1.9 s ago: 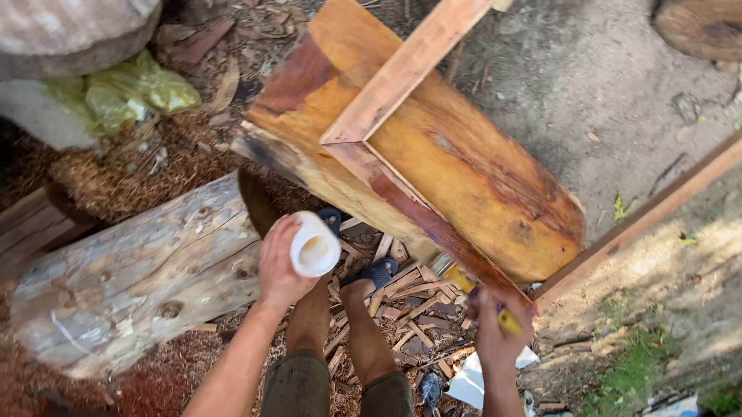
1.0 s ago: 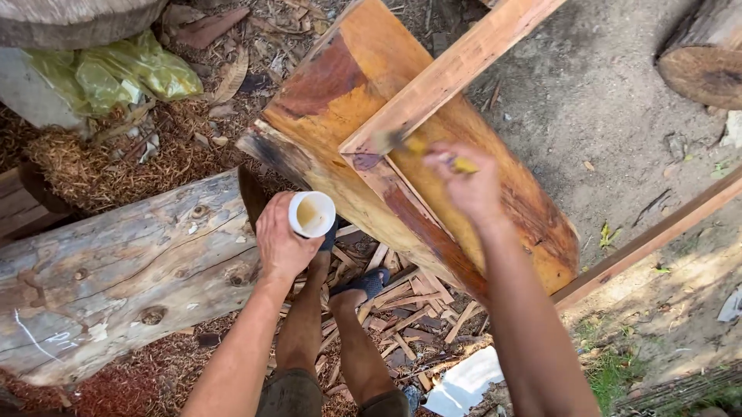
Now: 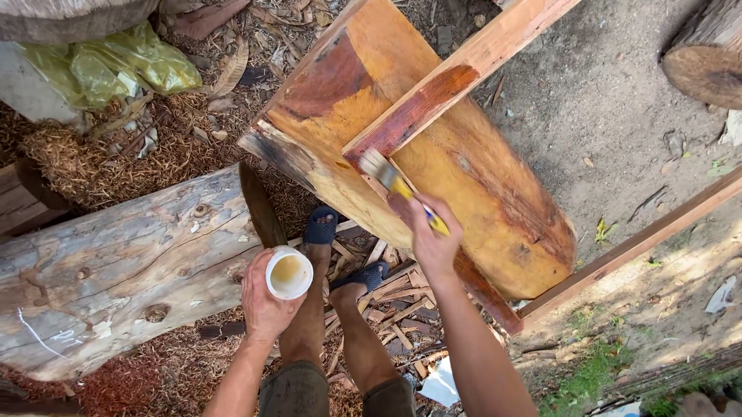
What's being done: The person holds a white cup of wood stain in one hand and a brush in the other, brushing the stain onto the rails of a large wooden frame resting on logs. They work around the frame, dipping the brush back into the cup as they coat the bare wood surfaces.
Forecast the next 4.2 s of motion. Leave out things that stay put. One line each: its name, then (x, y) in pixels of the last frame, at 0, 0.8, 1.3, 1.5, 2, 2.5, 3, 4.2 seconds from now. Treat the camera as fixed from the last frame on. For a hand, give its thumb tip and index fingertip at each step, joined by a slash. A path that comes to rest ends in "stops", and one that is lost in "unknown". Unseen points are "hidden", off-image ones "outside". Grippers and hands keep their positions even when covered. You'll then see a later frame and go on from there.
white plastic cup: (288, 272) (290, 277) (282, 277) (278, 278) (264, 288) (261, 290) (243, 297) (265, 288)
yellow-handled paintbrush: (405, 192) (427, 232) (372, 220) (385, 187) (471, 286) (508, 319) (435, 138) (540, 90)
left hand: (304, 287)/(271, 254) (308, 291)/(281, 259) (300, 292)/(267, 258) (297, 293)/(260, 259) (289, 298)/(244, 268) (288, 300)/(237, 273) (271, 302)/(216, 281) (293, 302)/(247, 270)
right hand: (414, 203)/(415, 197) (429, 249)/(435, 240) (366, 226)/(366, 220) (390, 199)/(390, 188) (472, 283)/(472, 281) (509, 310)/(509, 312) (442, 142)/(443, 137) (527, 108)/(524, 107)

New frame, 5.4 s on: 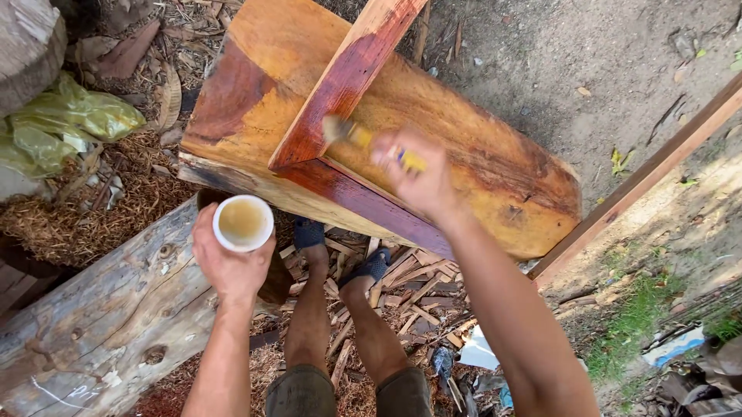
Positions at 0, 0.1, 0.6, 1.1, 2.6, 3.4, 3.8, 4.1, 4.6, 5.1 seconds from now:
white plastic cup: (242, 224) (229, 238) (244, 274) (247, 287) (259, 235) (237, 291) (231, 307) (233, 306) (233, 315) (247, 323)
yellow-handled paintbrush: (373, 142) (419, 77) (330, 165) (318, 184) (331, 189) (236, 142) outside (335, 7) outside (231, 186)
left hand: (267, 229)/(218, 208) (256, 242)/(201, 224) (268, 279)/(219, 257) (271, 294)/(220, 271) (277, 254)/(228, 222) (263, 302)/(203, 286) (257, 312)/(201, 298) (260, 313)/(202, 298) (259, 319)/(201, 306) (275, 332)/(214, 318)
right hand: (378, 155)/(375, 158) (423, 82)/(424, 91) (327, 169)/(339, 175) (337, 180)/(322, 173) (318, 183)/(327, 186) (221, 139)/(233, 143) outside (321, 8)/(328, 10) outside (222, 193)/(230, 185)

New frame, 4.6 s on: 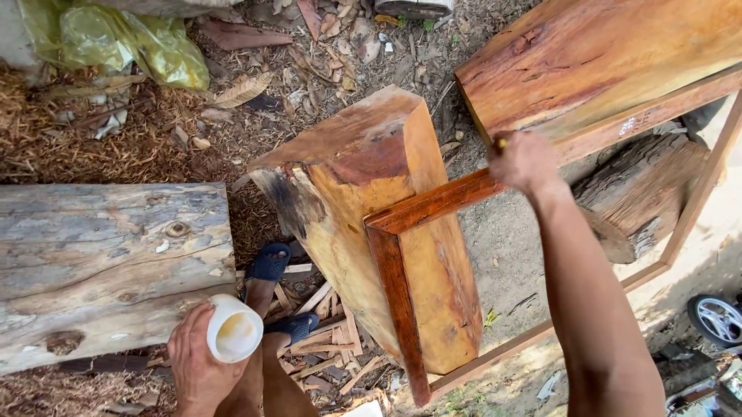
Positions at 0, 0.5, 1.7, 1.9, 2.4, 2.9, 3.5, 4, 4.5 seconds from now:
white plastic cup: (232, 329) (242, 343) (196, 394) (194, 398) outside outside outside outside outside
yellow-handled paintbrush: (500, 149) (376, 231) (373, 192) (363, 253) (369, 278) (372, 308) (408, 345) outside outside
left hand: (252, 343)/(208, 305) (259, 364)/(216, 325) (226, 402)/(162, 384) (222, 405)/(161, 389) outside outside outside/(257, 407) outside/(384, 415) outside/(382, 414)
right hand: (497, 150)/(500, 155) (364, 231)/(372, 229) (366, 176)/(377, 175) (349, 234)/(358, 237) (371, 291)/(359, 277) (356, 318)/(372, 321) (396, 350)/(400, 348) outside outside

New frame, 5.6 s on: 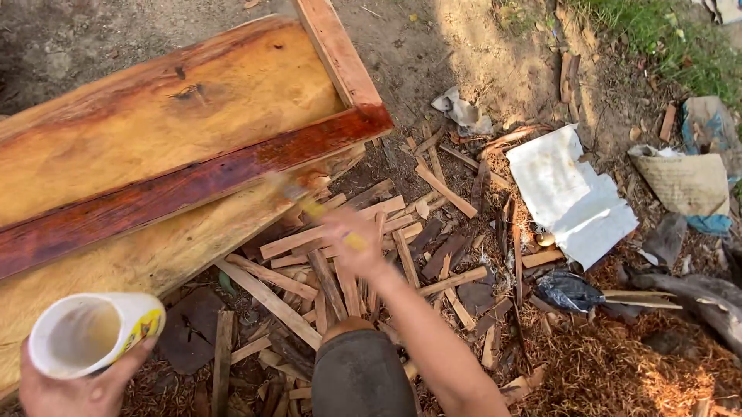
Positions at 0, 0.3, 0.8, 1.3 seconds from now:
white plastic cup: (97, 334) (73, 356) (41, 389) outside
yellow-handled paintbrush: (317, 211) (386, 178) (429, 166) (194, 280)
left hand: (123, 338)/(72, 311) (119, 368)/(85, 341) unknown
right hand: (333, 229)/(328, 225) (377, 195)/(378, 188) (415, 178)/(415, 175) (229, 294)/(215, 283)

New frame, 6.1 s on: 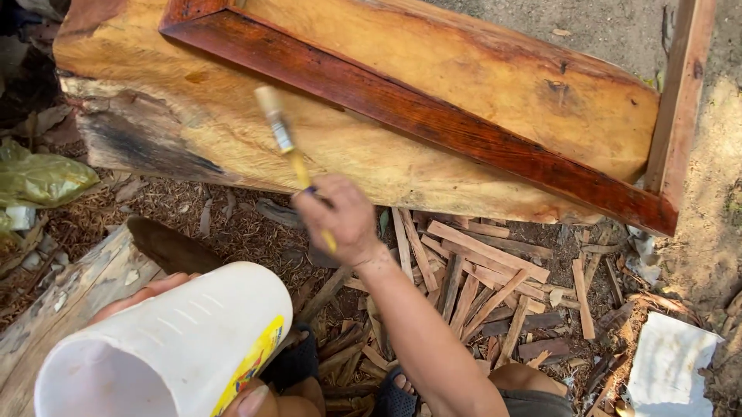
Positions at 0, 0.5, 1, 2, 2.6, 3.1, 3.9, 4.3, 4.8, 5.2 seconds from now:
white plastic cup: hidden hidden (175, 332) hidden hidden outside outside (610, 6) (514, 173) (564, 220)
yellow-handled paintbrush: (297, 167) (361, 166) (275, 139) (398, 116) (498, 174) (702, 194) outside outside outside outside
right hand: (303, 197)/(301, 196) (356, 195)/(356, 190) (271, 171)/(269, 161) (405, 126)/(410, 121) (505, 200)/(506, 188) (702, 207)/(695, 201) outside outside outside outside/(338, 3)

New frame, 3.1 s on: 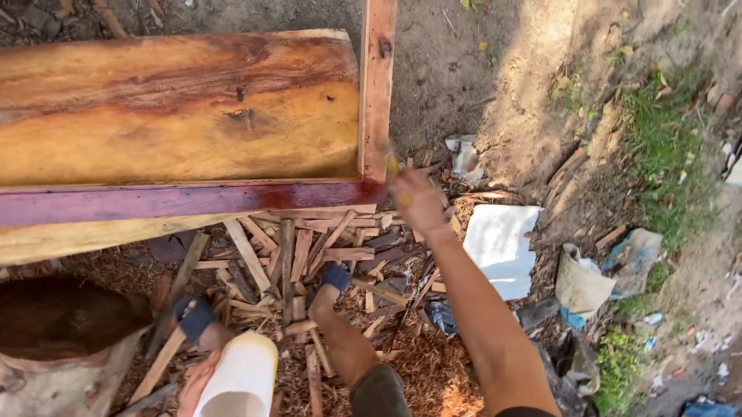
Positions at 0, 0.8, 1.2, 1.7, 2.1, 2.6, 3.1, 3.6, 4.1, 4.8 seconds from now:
white plastic cup: (239, 379) (208, 230) (97, 213) (176, 256) (231, 269) (251, 270) (248, 269) (264, 271) (274, 268) (288, 263)
yellow-handled paintbrush: (395, 180) (193, 241) (92, 214) outside outside (86, 139) (26, 125) (100, 144) (265, 152) (321, 147)
left hand: (282, 408)/(231, 371) (234, 249)/(161, 203) (152, 228)/(34, 206) (199, 240)/(149, 250) (242, 255)/(195, 287) (268, 251)/(233, 280) (269, 245)/(232, 275) (282, 255)/(248, 283) (295, 251)/(258, 277) (303, 248)/(274, 270)
right hand: (395, 191)/(389, 188) (188, 258)/(183, 240) (104, 231)/(86, 208) outside outside (80, 121)/(94, 128) (28, 116)/(37, 125) (83, 141)/(95, 142) (259, 142)/(272, 144) (316, 142)/(322, 146)

